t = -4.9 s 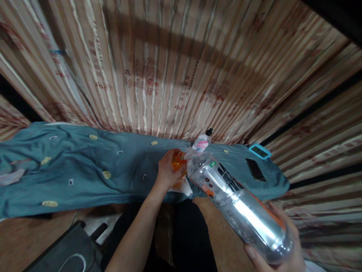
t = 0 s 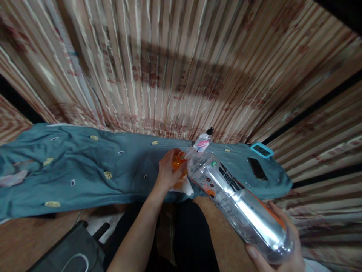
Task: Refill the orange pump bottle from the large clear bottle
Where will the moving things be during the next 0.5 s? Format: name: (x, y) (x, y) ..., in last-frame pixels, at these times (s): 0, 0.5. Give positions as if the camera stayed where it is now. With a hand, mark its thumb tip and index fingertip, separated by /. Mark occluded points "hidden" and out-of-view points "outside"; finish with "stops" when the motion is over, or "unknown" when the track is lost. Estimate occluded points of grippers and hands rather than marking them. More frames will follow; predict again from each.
right hand: (244, 235)/(274, 206) (246, 236)/(290, 207)

